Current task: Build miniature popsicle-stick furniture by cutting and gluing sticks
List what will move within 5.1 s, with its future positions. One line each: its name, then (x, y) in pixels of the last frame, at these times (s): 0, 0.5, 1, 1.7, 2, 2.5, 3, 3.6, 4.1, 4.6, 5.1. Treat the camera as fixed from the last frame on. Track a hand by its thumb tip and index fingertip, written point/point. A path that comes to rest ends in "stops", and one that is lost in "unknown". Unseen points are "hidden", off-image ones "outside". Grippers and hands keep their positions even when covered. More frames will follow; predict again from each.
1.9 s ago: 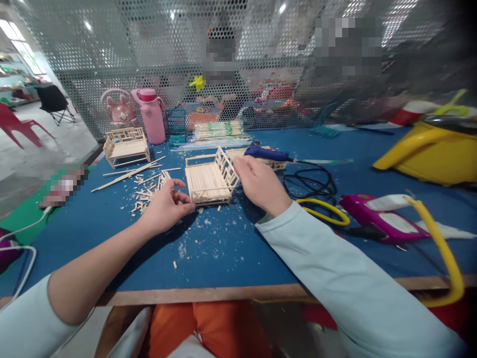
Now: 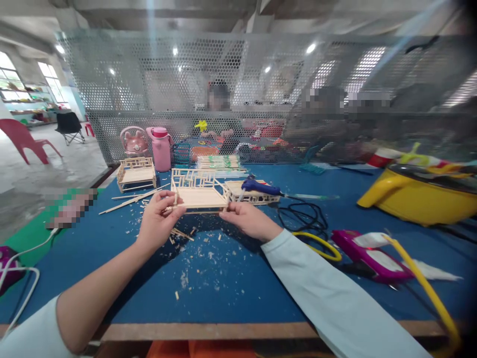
miniature wooden stick bench: (200, 194) (204, 196) (201, 198) (205, 187) (206, 188) (209, 203) (208, 200) (204, 198) (204, 195) (204, 196) (201, 199)
left hand: (200, 209)/(200, 205) (201, 213)/(206, 208) (196, 212)/(200, 209) (198, 196)/(200, 194) (203, 191)/(203, 192) (195, 196)/(198, 187) (220, 234)/(214, 232) (204, 222)/(203, 222) (212, 212)/(213, 210) (213, 215)/(212, 213) (186, 208)/(186, 195)
right hand: (233, 216)/(238, 221) (236, 219)/(241, 224) (242, 217)/(242, 222) (238, 202)/(241, 209) (234, 205)/(238, 209) (220, 247)/(222, 248) (240, 219)/(244, 224) (234, 213)/(236, 217) (233, 213)/(235, 216) (233, 213)/(235, 217) (245, 219)/(242, 220)

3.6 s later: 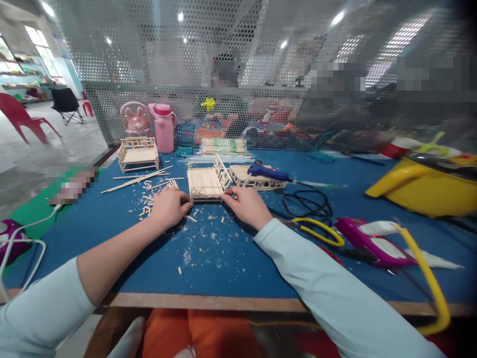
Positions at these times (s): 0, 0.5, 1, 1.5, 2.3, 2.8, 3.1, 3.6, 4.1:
short wooden stick piece: hidden hidden hidden (236, 198) (213, 206) (216, 223) (216, 223) (216, 223) hidden
left hand: (208, 205)/(207, 205) (217, 195)/(217, 193) (217, 198)/(216, 196) (190, 190)/(190, 177) (188, 188)/(186, 181) (176, 208)/(180, 211) (182, 203)/(184, 208) (185, 194)/(186, 191) (229, 217)/(233, 225)
right hand: (238, 196)/(240, 201) (237, 197)/(239, 200) (237, 197)/(239, 201) (250, 203)/(246, 203) (227, 204)/(229, 209) (227, 215)/(226, 216) (215, 214)/(211, 215) (230, 208)/(230, 214) (222, 215)/(230, 209)

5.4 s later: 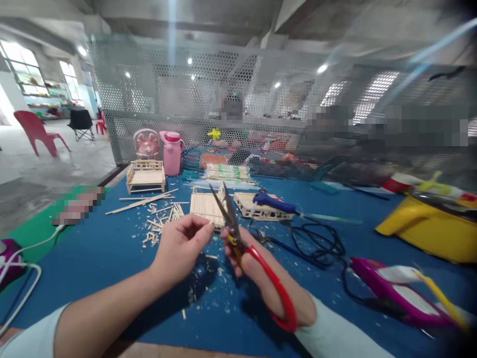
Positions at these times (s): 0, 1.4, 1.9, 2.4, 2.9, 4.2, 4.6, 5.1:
short wooden stick piece: hidden (220, 234) (227, 239) hidden hidden (212, 226) stops
scissors with red and yellow handles: (237, 244) (237, 247) (253, 232) (249, 234) (230, 246) (225, 253) stops
left hand: (231, 227)/(229, 233) (234, 240)/(234, 241) (248, 255)/(254, 248) (242, 239)/(237, 254) (229, 232)/(228, 249) (226, 231)/(225, 245) (227, 232)/(225, 248) (227, 233)/(224, 249)
right hand: (257, 256)/(235, 235) (243, 250)/(238, 241) (245, 241)/(246, 228) (246, 243)/(242, 230) (233, 265)/(230, 244) (246, 290)/(220, 239) (250, 288)/(220, 247) (249, 281)/(223, 251)

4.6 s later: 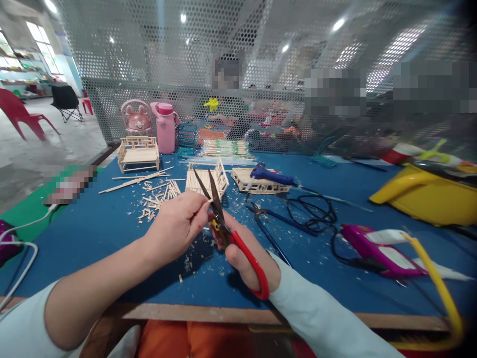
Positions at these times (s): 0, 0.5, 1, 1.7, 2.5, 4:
short wooden stick piece: (209, 201) (210, 202) (193, 194) (191, 193) (207, 205) hidden
scissors with red and yellow handles: (221, 226) (223, 226) (262, 235) (297, 231) (302, 232) (302, 232)
left hand: (223, 204)/(221, 220) (224, 206)/(221, 221) (208, 200)/(210, 213) (207, 205)/(205, 211) (221, 210)/(223, 220) (222, 201)/(214, 171)
right hand: (246, 254)/(217, 220) (244, 248)/(220, 223) (265, 251)/(271, 222) (327, 246)/(327, 262) (225, 207)/(222, 210) (243, 205)/(240, 203)

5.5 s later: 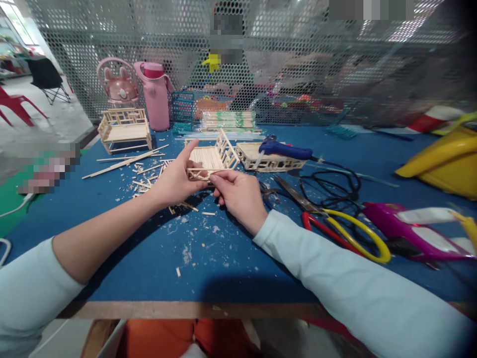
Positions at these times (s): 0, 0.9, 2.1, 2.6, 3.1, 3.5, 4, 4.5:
short wooden stick piece: (209, 178) (225, 179) (222, 182) (220, 184) (206, 179) (214, 176) (225, 172) (237, 168)
left hand: (224, 187)/(215, 144) (214, 181)/(206, 143) (212, 177)/(208, 155) (212, 185)/(213, 162) (220, 187)/(210, 147) (225, 182)/(210, 145) stops
right hand: (227, 177)/(224, 182) (244, 179)/(241, 184) (240, 180)/(239, 185) (238, 182)/(237, 186) (228, 179)/(221, 177) (226, 180)/(219, 179) (226, 181)/(220, 179) (260, 174)/(253, 175)

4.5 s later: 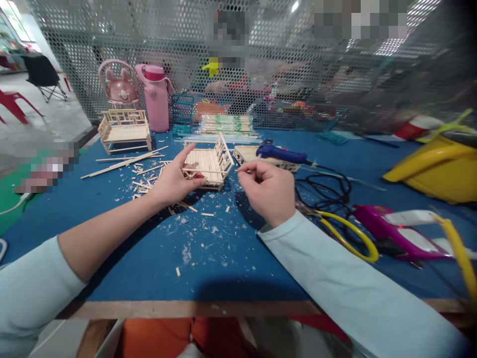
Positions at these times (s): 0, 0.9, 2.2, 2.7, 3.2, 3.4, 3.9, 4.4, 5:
short wooden stick piece: (236, 170) (205, 177) hidden hidden (183, 180) (185, 184) (188, 187) stops
blue hot glue gun: (282, 153) (282, 153) (282, 153) (278, 154) (305, 130) (275, 167) (249, 175) (248, 175) (246, 179)
left hand: (222, 184)/(211, 147) (224, 184)/(213, 150) (212, 204)/(215, 209) (198, 182)/(191, 201) (200, 182)/(202, 195) (203, 186)/(200, 201) (204, 191)/(202, 204) stops
right hand: (259, 176)/(252, 177) (224, 182)/(219, 182) (258, 171)/(252, 180) (294, 170)/(290, 161) (316, 146)/(306, 156) (290, 176)/(282, 170) (268, 188)/(259, 175) (267, 188)/(257, 173) (266, 192)/(260, 181)

